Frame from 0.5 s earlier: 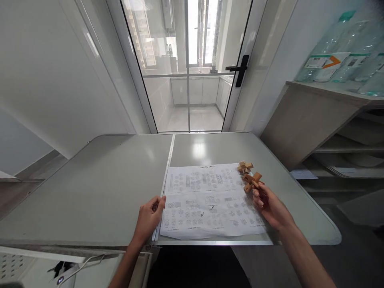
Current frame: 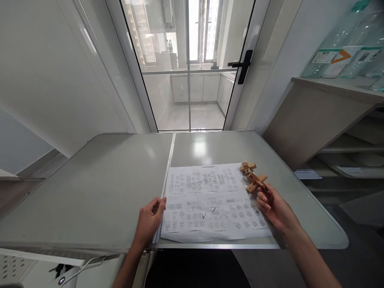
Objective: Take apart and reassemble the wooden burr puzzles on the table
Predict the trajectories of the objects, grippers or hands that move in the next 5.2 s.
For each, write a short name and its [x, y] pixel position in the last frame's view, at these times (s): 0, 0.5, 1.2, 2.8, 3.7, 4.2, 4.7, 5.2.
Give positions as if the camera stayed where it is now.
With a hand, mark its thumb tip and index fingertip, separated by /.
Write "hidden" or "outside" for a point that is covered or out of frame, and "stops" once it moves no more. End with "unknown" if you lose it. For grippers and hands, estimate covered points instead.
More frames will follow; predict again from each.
left hand: [166, 200]/[161, 213] [166, 200]/[161, 214] [168, 198]/[164, 212] [168, 196]/[165, 210] [168, 196]/[163, 211] [168, 196]/[163, 211] [168, 195]/[165, 209] [169, 193]/[166, 207]
right hand: [263, 182]/[262, 190] [236, 194]/[238, 206] [228, 201]/[228, 211] [226, 201]/[227, 212] [215, 166]/[218, 175] [214, 168]/[217, 176] [224, 160]/[222, 169] [238, 154]/[228, 162]

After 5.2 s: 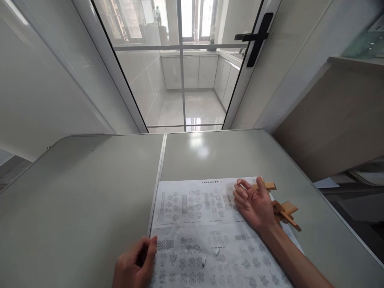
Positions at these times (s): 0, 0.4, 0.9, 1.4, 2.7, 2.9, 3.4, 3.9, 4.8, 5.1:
pale wooden burr puzzle with notched square bars: [263, 187] [266, 185] [256, 182] [230, 213] [211, 203] [211, 203] [211, 204] [212, 209] stops
left hand: [157, 240]/[154, 259] [157, 240]/[154, 260] [157, 240]/[152, 261] [194, 249]/[190, 253] [220, 216]/[217, 207] [218, 211]/[215, 213] [219, 212]/[216, 215] [207, 203]/[217, 223] [210, 206]/[220, 224] [209, 204]/[220, 223]
right hand: [256, 174]/[241, 185] [265, 174]/[253, 181] [244, 181]/[236, 192] [216, 220]/[220, 226] [220, 204]/[219, 208] [220, 205]/[219, 210] [222, 209]/[218, 211] [223, 212]/[219, 212] [222, 212]/[220, 215] [220, 212]/[218, 211]

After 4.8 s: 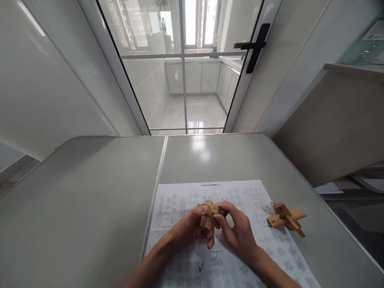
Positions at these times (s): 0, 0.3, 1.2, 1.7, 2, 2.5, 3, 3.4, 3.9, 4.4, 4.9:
pale wooden burr puzzle with notched square bars: [209, 213] [209, 212] [205, 202] [202, 196] [205, 197] [205, 198] [208, 200] [210, 203] [212, 201] [212, 204] [209, 210]
left hand: [206, 206]/[216, 226] [205, 205]/[216, 224] [199, 192]/[202, 204] [195, 191]/[199, 202] [198, 194]/[202, 207] [198, 196]/[203, 196] [200, 199]/[206, 199] [200, 201]/[209, 202] [203, 203]/[203, 211] [200, 205]/[202, 212] [202, 209]/[203, 201]
right hand: [218, 213]/[215, 216] [215, 214]/[214, 213] [218, 207]/[220, 198] [216, 203]/[215, 204] [215, 205]/[212, 205] [218, 205]/[216, 204] [214, 211]/[212, 217] [216, 208]/[213, 213] [220, 197]/[220, 200] [220, 202]/[218, 201] [219, 207]/[216, 207]

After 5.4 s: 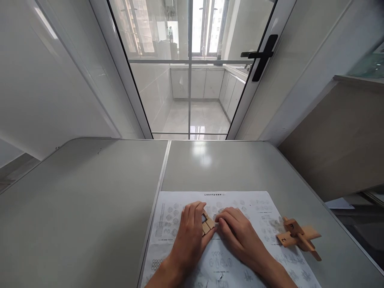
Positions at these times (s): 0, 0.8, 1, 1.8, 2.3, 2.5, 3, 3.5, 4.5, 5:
darker wooden burr puzzle with rounded slats: [298, 237] [298, 237] [298, 237] [298, 237] [298, 237] [298, 237] [298, 237] [301, 237] [210, 205] [213, 204]
pale wooden burr puzzle with notched square bars: [207, 222] [169, 196] [162, 200] stops
left hand: [212, 227]/[209, 206] [174, 194]/[168, 185] [180, 198]/[177, 187] [207, 227]/[211, 230] [207, 226]/[211, 229] [206, 227]/[210, 229] [207, 228]/[210, 230] [207, 228]/[210, 230] [195, 205]/[200, 204] [203, 213]/[205, 216]
right hand: [222, 221]/[217, 229] [221, 222]/[219, 229] [220, 222]/[219, 229] [240, 206]/[240, 224] [268, 195]/[265, 208] [275, 197]/[270, 206] [293, 212]/[283, 218] [277, 215]/[275, 219] [211, 220]/[211, 226] [209, 214]/[207, 217]

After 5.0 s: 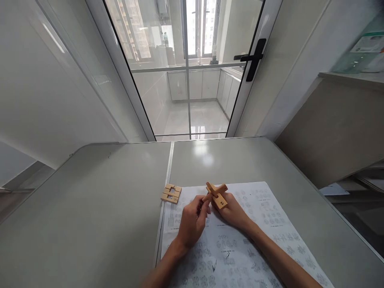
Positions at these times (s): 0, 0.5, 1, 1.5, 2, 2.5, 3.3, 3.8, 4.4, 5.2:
darker wooden burr puzzle with rounded slats: [217, 194] [210, 193] [212, 195] [212, 195] [212, 193] [210, 194] [209, 198] [208, 196] [209, 201] [209, 203]
left hand: [208, 202]/[210, 205] [202, 198]/[205, 197] [203, 199]/[207, 202] [203, 200]/[207, 200] [204, 198]/[207, 200] [202, 196]/[206, 197] [199, 192]/[206, 200] [213, 214]/[199, 183] [224, 226]/[205, 188] [224, 226]/[206, 190]
right hand: [213, 203]/[212, 206] [208, 209]/[210, 179] [213, 217]/[210, 181] [212, 217]/[209, 183] [211, 214]/[209, 182] [211, 215]/[207, 182] [214, 192]/[211, 198] [216, 189]/[214, 197] [217, 192]/[216, 198] [217, 194]/[219, 201]

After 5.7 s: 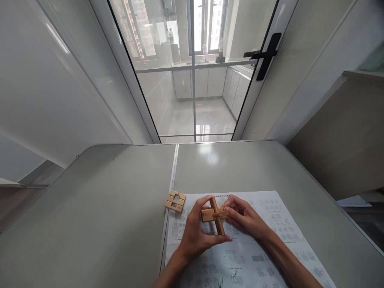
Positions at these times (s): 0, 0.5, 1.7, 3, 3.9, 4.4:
darker wooden burr puzzle with rounded slats: [216, 214] [216, 215] [214, 211] [210, 206] [211, 207] [209, 210]
left hand: [233, 244]/[212, 200] [231, 245]/[213, 200] [228, 237]/[211, 195] [219, 220]/[208, 194] [217, 214]/[213, 199] [219, 221]/[207, 196]
right hand: [225, 208]/[227, 214] [225, 209]/[226, 214] [224, 205]/[222, 208] [222, 206]/[222, 207] [222, 210]/[222, 209] [213, 221]/[217, 222]

